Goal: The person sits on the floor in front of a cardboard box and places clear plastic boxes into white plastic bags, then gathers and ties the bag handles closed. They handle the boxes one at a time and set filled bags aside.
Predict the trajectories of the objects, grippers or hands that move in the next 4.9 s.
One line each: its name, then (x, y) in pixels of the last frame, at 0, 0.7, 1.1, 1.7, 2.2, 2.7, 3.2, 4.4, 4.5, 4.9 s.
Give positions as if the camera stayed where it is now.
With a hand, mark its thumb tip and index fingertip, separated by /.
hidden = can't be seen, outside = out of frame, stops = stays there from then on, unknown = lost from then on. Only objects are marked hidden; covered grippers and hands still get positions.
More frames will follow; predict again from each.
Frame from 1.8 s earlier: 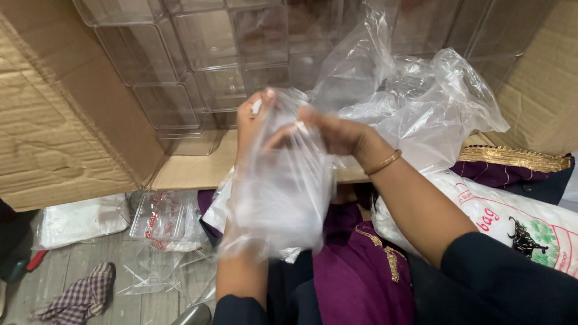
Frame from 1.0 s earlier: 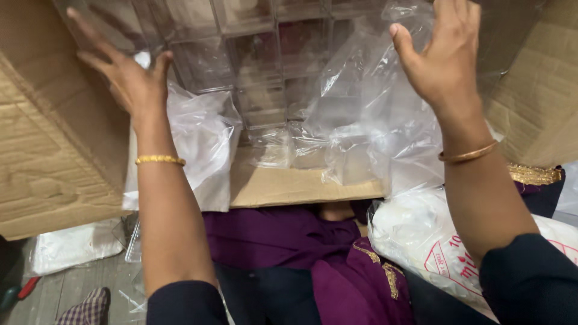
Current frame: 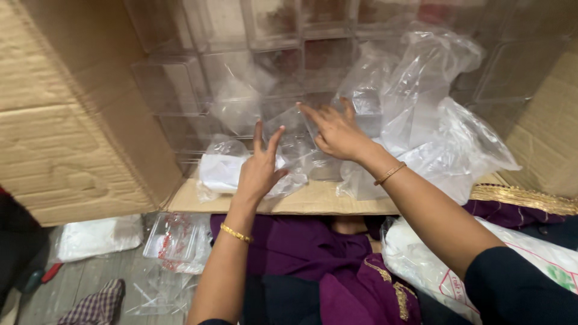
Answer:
bundle of white plastic bags: (237, 172) (192, 197) (205, 152) (204, 152) (188, 172) (265, 189) (273, 193) (285, 204) (287, 207) (269, 204)
clear plastic box: (170, 86) (170, 86) (178, 82) (182, 83) (168, 91) (267, 107) (279, 109) stops
clear plastic box: (291, 135) (289, 154) (288, 152) (288, 151) (279, 156) hidden hidden hidden hidden hidden
clear plastic box: (239, 101) (242, 162) (242, 162) (259, 168) (275, 174) hidden hidden hidden hidden hidden
left hand: (286, 173)/(281, 127) (188, 140)/(178, 122) (176, 87)/(153, 53) (162, 84)/(159, 62) (154, 104)/(127, 68) (255, 118)/(245, 88) (259, 112)/(245, 96) (273, 136)/(272, 143) (275, 136)/(281, 144) (259, 125)/(260, 134)
right hand: (316, 137)/(301, 102) (292, 153)/(278, 138) (267, 162)/(244, 136) (251, 162)/(255, 164) (287, 168)/(289, 131) (306, 154)/(307, 123) (316, 121)/(316, 94) (304, 137)/(300, 133) (306, 130)/(301, 129) (352, 106)/(340, 113)

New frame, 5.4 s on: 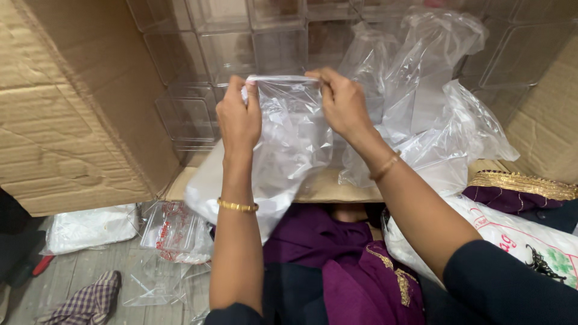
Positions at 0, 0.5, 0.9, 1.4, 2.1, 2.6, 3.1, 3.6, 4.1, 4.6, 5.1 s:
bundle of white plastic bags: (253, 181) (278, 202) (272, 224) (246, 221) (285, 193) (288, 196) (305, 213) (289, 231) (285, 217) (290, 215) (290, 219)
clear plastic box: (284, 101) (290, 133) (292, 150) (322, 210) (397, 119) (395, 107) stops
clear plastic box: hidden hidden hidden hidden hidden hidden (287, 133) (287, 133) (286, 137) (291, 148) (296, 170)
translucent plastic bag: (291, 135) (297, 166) (291, 160) (318, 198) (397, 102) (397, 89) stops
translucent plastic bag: hidden hidden hidden hidden hidden hidden hidden (309, 175) (290, 186) (298, 180) (300, 184)
left hand: (251, 84)/(248, 83) (254, 123)/(266, 120) (261, 130)/(268, 131) (289, 130)/(288, 122) (252, 113)/(280, 115) (279, 130)/(274, 131) (270, 150)/(272, 159) (272, 166)/(260, 172) (256, 137)/(255, 134) (261, 123)/(266, 124) (263, 127)/(266, 131)
right hand: (327, 89)/(312, 78) (320, 104)/(315, 111) (320, 110)/(307, 122) (320, 146)/(305, 141) (344, 94)/(353, 50) (303, 132)/(300, 129) (307, 135)/(302, 144) (337, 138)/(331, 118) (311, 134)/(306, 123) (313, 105)/(310, 107) (300, 113)/(309, 126)

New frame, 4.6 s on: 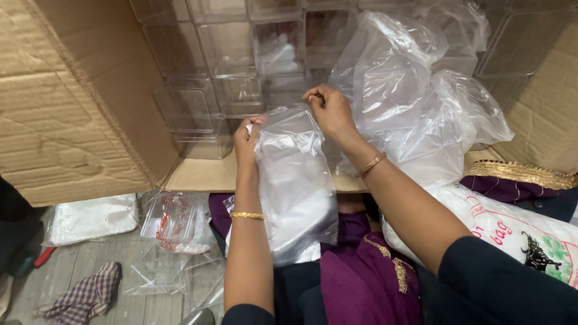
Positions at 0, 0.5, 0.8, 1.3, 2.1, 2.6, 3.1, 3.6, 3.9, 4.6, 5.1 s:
bundle of white plastic bags: (289, 208) (289, 211) (299, 218) (295, 200) (297, 196) (297, 199) (281, 213) (287, 209) (284, 200) (260, 211) (276, 233)
clear plastic box: (289, 140) (294, 162) (268, 199) (312, 79) (316, 89) (316, 89) (316, 89) (316, 89) (316, 89) hidden hidden
clear plastic box: hidden hidden hidden hidden hidden hidden hidden (284, 146) (280, 148) (264, 164) (268, 194)
translucent plastic bag: (296, 172) (298, 175) (268, 195) (322, 66) (314, 74) (314, 74) (314, 74) (314, 74) (314, 74) hidden hidden
translucent plastic bag: hidden hidden hidden hidden hidden hidden (295, 158) (290, 177) (286, 179) (263, 186) (267, 183)
left hand: (260, 115)/(265, 116) (261, 120)/(265, 124) (272, 122)/(276, 127) (273, 125)/(274, 116) (268, 127)/(275, 120) (274, 128)/(278, 129) (264, 131)/(259, 140) (261, 132)/(259, 136) (252, 129)/(251, 125) (228, 158)/(233, 158) (246, 115)/(253, 127)
right hand: (312, 97)/(308, 99) (298, 105)/(308, 119) (277, 160)/(282, 172) (339, 59)/(336, 59) (293, 132)/(290, 122) (290, 117)/(287, 117) (308, 107)/(306, 106) (308, 142)/(290, 117) (310, 137)/(295, 122) (286, 147)/(282, 149) (283, 131)/(261, 151)

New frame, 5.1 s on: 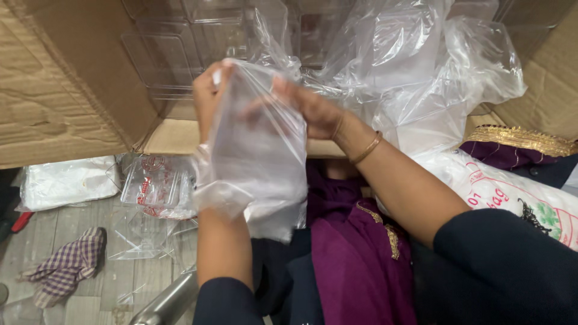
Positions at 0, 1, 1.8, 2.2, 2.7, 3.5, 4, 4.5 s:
bundle of white plastic bags: (266, 199) (209, 140) (253, 162) (265, 162) (273, 168) (270, 174) (285, 150) (270, 166)
clear plastic box: (257, 158) (300, 53) (292, 55) stops
clear plastic box: (160, 61) (173, 50) (260, 92) hidden hidden (268, 98) (287, 78) (292, 142)
translucent plastic bag: (255, 144) (299, 37) outside stops
translucent plastic bag: hidden hidden hidden hidden hidden (271, 141) (296, 112) (289, 123)
left hand: (232, 69)/(241, 85) (172, 65)/(146, 28) (247, 84)/(232, 68) (228, 81)/(252, 81) (258, 107)/(258, 116) (234, 90)/(231, 88) (249, 59)/(253, 61) (268, 48)/(266, 54)
right hand: (274, 87)/(249, 111) (314, 45)/(324, 17) (303, 46)/outside (272, 110)/(268, 97) (288, 102)/(282, 101) (297, 90)/(296, 80) (314, 39)/(315, 39) (289, 90)/(282, 100)

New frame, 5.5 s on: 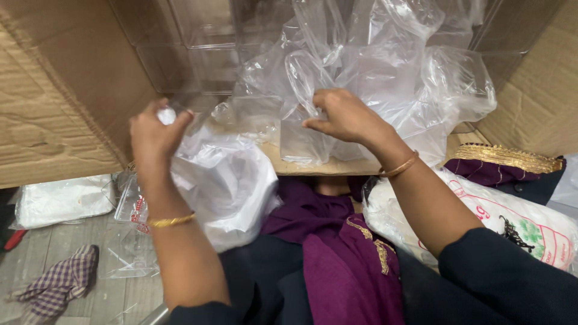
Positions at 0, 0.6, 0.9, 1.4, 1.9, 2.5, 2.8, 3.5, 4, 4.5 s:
bundle of white plastic bags: (224, 190) (258, 168) (272, 172) (282, 175) (281, 177) (270, 175) (276, 183) (245, 172) (261, 161) (255, 162)
clear plastic box: (305, 140) (326, 135) hidden hidden hidden hidden hidden hidden hidden hidden
clear plastic box: (194, 110) (297, 70) (302, 66) (302, 66) (302, 66) (302, 80) (304, 118) (313, 221) (339, 170) (329, 157)
translucent plastic bag: (305, 113) (326, 125) hidden hidden hidden hidden hidden hidden hidden hidden
translucent plastic bag: hidden hidden hidden hidden (301, 140) (298, 129) (310, 169) (312, 194) (337, 141) (327, 133)
left hand: (191, 118)/(169, 102) (237, 71)/(244, 58) (233, 65)/(267, 71) (257, 83)/(271, 71) (254, 92)/(264, 101) (268, 59)/(265, 47) (265, 97)/(274, 104) (312, 89)/(309, 90) (324, 64)/(322, 54) (293, 77)/(297, 60)
right hand: (305, 123)/(321, 109) (314, 84)/(318, 40) (290, 92)/(292, 59) (301, 89)/(300, 84) (327, 80)/(329, 94) (349, 78)/(334, 57) (345, 89)/(334, 88) (340, 147)/(327, 166) (389, 81)/(381, 77) (379, 54)/(371, 44)

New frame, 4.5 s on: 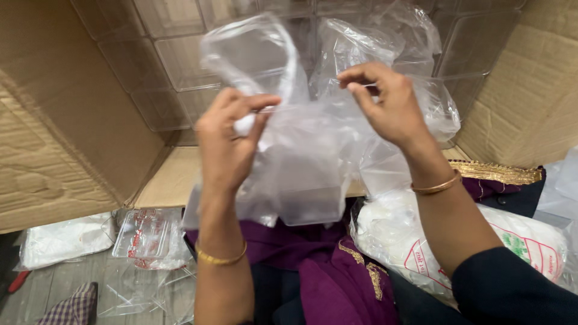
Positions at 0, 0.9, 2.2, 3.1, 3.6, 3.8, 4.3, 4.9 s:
bundle of white plastic bags: (239, 194) (120, 227) (220, 206) (231, 199) (243, 202) (246, 206) (245, 214) (251, 212)
clear box in a plastic bag: (402, 149) (402, 149) (402, 149) (402, 149) (402, 149) (402, 149) (402, 149) (395, 168)
clear plastic box: (352, 103) (352, 103) hidden (353, 106) (397, 77) (387, 96) (384, 103) (376, 104)
translucent plastic bag: (352, 59) (352, 59) (352, 59) (357, 88) (375, 79) (368, 88) (367, 99) (364, 101)
left hand: (270, 114)/(271, 100) (225, 138)/(216, 106) (293, 122)/(280, 100) (306, 131)/(302, 118) (319, 135)/(316, 122) (319, 139)/(314, 129) (316, 142)/(311, 123) (311, 136)/(301, 130)
right hand: (350, 86)/(342, 77) (275, 116)/(278, 109) (297, 113)/(294, 100) (391, 53)/(400, 44) (348, 95)/(355, 75) (324, 118)/(317, 99) (322, 165)/(316, 139) (413, 153)/(417, 145)

